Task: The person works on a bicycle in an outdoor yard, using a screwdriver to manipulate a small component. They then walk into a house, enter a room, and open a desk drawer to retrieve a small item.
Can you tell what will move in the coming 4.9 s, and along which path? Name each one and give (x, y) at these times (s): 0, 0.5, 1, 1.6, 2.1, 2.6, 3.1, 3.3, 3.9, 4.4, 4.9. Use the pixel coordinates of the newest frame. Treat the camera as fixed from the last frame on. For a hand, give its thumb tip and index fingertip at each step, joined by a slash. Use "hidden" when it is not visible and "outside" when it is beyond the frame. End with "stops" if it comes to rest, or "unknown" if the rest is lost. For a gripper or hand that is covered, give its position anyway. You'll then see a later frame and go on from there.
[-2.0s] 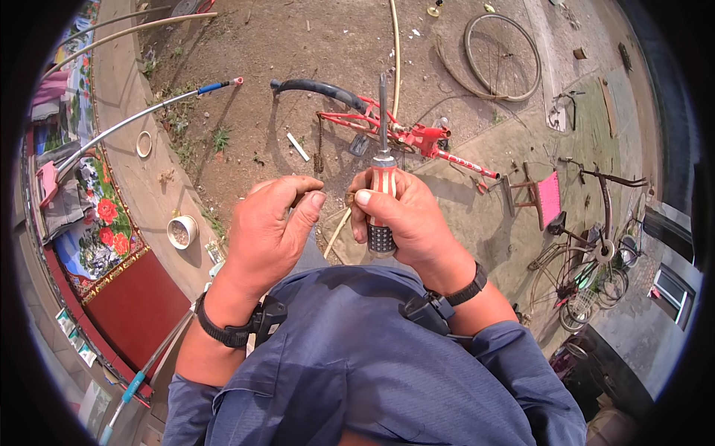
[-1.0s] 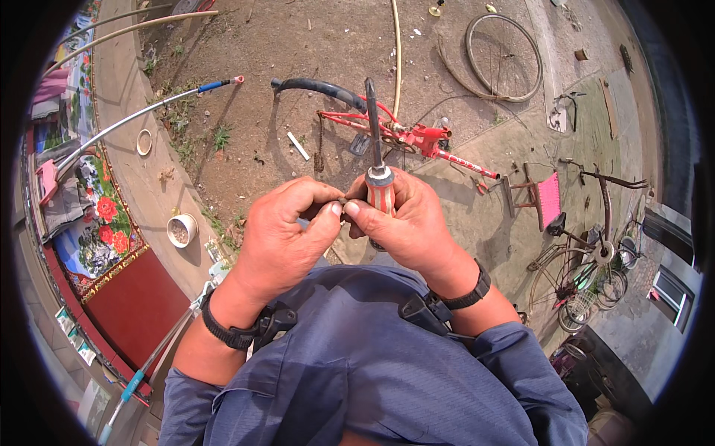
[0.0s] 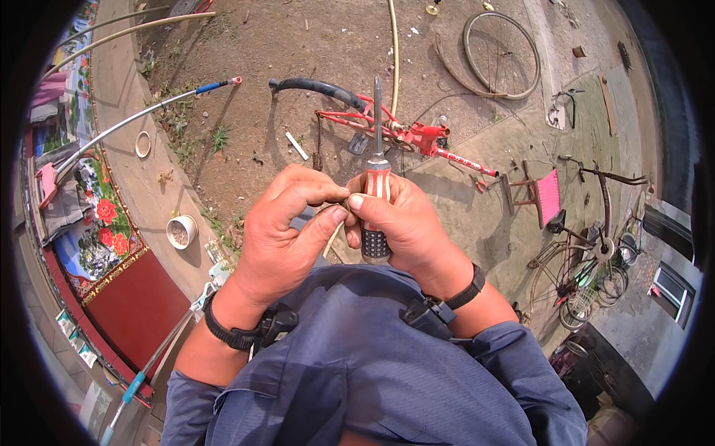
screwdriver with red-and-white handle: (378, 169) (378, 170) (386, 166) (376, 170) (362, 183) (347, 198) (346, 201) (347, 202) (349, 205) (349, 211) (352, 206)
small brass-colored metal part: (345, 203) (344, 203) (343, 202) (344, 204) (323, 181) (315, 166) (318, 168) (318, 168) (322, 173) stops
left hand: (340, 215)/(343, 196) (337, 210)/(339, 194) (335, 211)/(337, 194) (339, 212)/(339, 197) (316, 188)/(323, 171) (312, 179)/(308, 154) (317, 180)/(312, 158) (317, 180)/(312, 161) (321, 181)/(315, 158) (307, 175)/(321, 156) (313, 175)/(320, 163)
right hand: (354, 195)/(346, 194) (354, 197)/(348, 201) (355, 195)/(354, 205) (350, 205)/(347, 202) (349, 220)/(350, 212) (340, 232)/(350, 231) (338, 239)/(345, 237) (337, 242)/(338, 237) (337, 241)/(333, 233) (339, 248)/(334, 247) (341, 244)/(335, 240)

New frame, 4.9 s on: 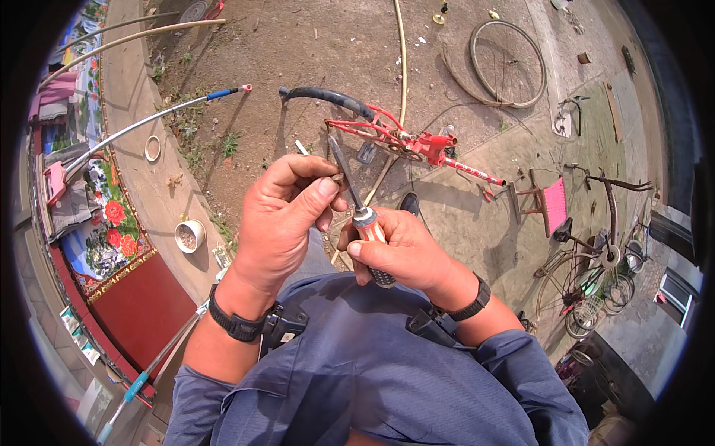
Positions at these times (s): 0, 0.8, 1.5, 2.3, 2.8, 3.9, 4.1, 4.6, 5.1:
screwdriver with red-and-white handle: (362, 213) (360, 210) (359, 201) (356, 203) (356, 211) (431, 212) (484, 235) (549, 294) (549, 326)
left hand: (325, 182)/(332, 171) (333, 179)/(333, 161) (333, 180)/(326, 150) (326, 184)/(326, 152) (326, 189)/(333, 162) (325, 172)/(342, 174) (392, 177)/(396, 182) (554, 234)/(550, 233) (569, 237)/(564, 236)
right hand: (351, 249)/(345, 246) (349, 245)/(343, 243) (355, 229)/(361, 214) (365, 226)/(359, 207) (365, 232)/(356, 225) (428, 235)/(435, 220) (478, 253)/(484, 243) (543, 303)/(544, 301) (547, 330)/(542, 331)

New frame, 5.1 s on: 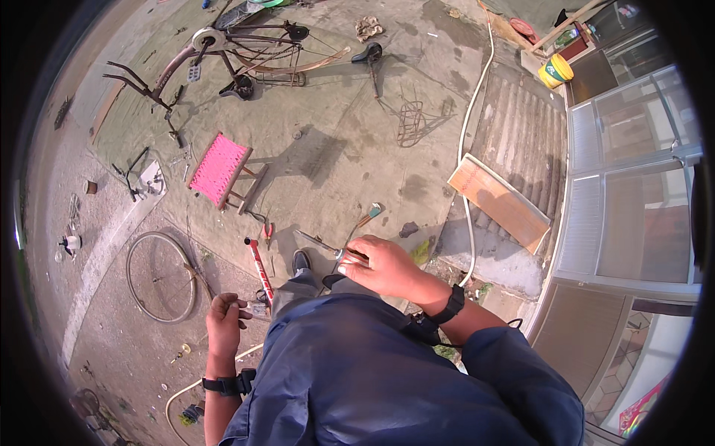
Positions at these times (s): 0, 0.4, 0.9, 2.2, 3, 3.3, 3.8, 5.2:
screwdriver with red-and-white handle: (336, 252) (352, 250) (469, 235) (586, 147) (630, 165) (633, 172) (639, 160) (647, 149)
aluminum-framed glass door leaf: (628, 123) (628, 123) (628, 123) (628, 123) (650, 132) (651, 131) (621, 75) (611, 64)
left hand: (233, 300)/(237, 299) (229, 266)/(230, 269) (285, 196)/(299, 176) (564, 111)/(558, 109) (640, 160)/(638, 159) (637, 161)/(635, 158) (615, 113)/(613, 106) (614, 107)/(609, 107)
right hand: (344, 269)/(351, 254) (353, 267)/(359, 265) (473, 246)/(468, 245) (585, 142)/(583, 147) (628, 157)/(627, 160) (631, 164)/(632, 167) (639, 157)/(637, 161) (646, 144)/(645, 146)

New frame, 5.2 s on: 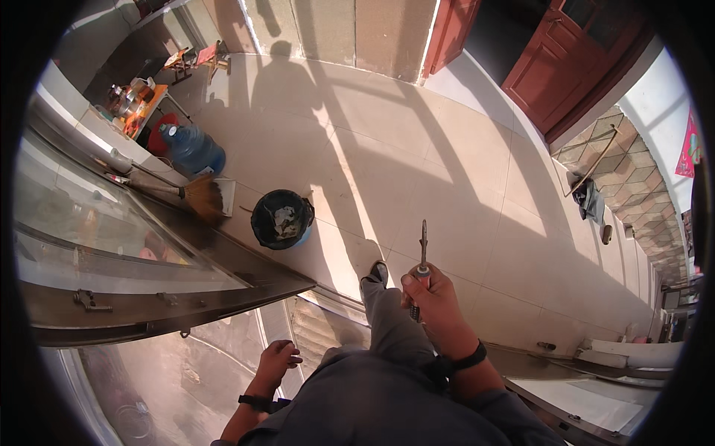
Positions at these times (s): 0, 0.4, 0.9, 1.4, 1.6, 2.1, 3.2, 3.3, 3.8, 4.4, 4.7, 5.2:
screwdriver with red-and-white handle: (423, 269) (465, 172) (494, 123) (498, 55) (508, 54) (540, 40) outside outside (554, 19) (579, 35) (588, 41) (605, 56)
aluminum-framed glass door leaf: (140, 256) (112, 298) (79, 275) (79, 275) (79, 275) hidden hidden hidden hidden hidden hidden hidden
left hand: (291, 345)/(293, 345) (292, 304)/(292, 307) (292, 236)/(292, 244) (329, 122)/(326, 132) (352, 90)/(349, 98) (412, 49)/(412, 55) (504, 6)/(501, 8) (511, 9)/(508, 10) (522, 18)/(518, 19) (529, 18)/(526, 18) (544, 27)/(541, 27) (574, 45)/(571, 45)
right hand: (407, 279)/(410, 284) (451, 177)/(454, 187) (483, 128)/(486, 136) (488, 55)/(491, 66) (499, 50)/(501, 63) (534, 36)/(534, 43) outside outside/(529, 0) (552, 17)/(550, 19) (577, 31)/(575, 33) (587, 39)/(585, 40) (603, 53)/(602, 55)

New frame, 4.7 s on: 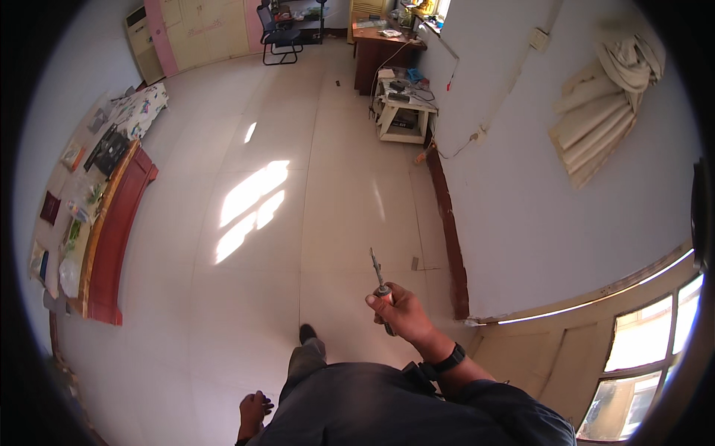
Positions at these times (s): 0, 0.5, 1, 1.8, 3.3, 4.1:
screwdriver with red-and-white handle: (382, 290) (330, 167) (327, 89) (353, 45) (387, 24) (380, 14)
left hand: (260, 392)/(264, 397) (218, 253)/(221, 262) (233, 180)/(234, 192) (275, 90)/(275, 96) (334, 39)/(332, 41) (353, 34)/(354, 34)
right hand: (367, 296)/(376, 306) (317, 169)/(323, 178) (318, 90)/(319, 93) (347, 45)/(348, 48) (383, 24)/(383, 25) (377, 14)/(377, 16)

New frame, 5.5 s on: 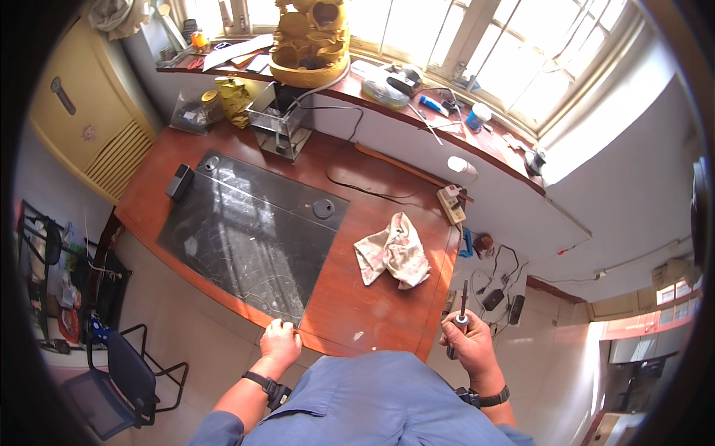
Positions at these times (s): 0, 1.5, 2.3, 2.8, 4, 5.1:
screwdriver with red-and-white handle: (461, 319) (449, 341) (505, 374) (462, 393) (193, 312) (146, 191)
left hand: (297, 336)/(290, 329) (285, 338)/(279, 327) (304, 376)/(298, 365) (299, 401)/(291, 394) (195, 392)/(196, 391) (149, 202)/(151, 201)
right hand: (444, 325)/(445, 325) (435, 350)/(437, 350) (493, 377)/(492, 377) (452, 403)/(451, 401) (187, 326)/(194, 324) (170, 136)/(175, 118)

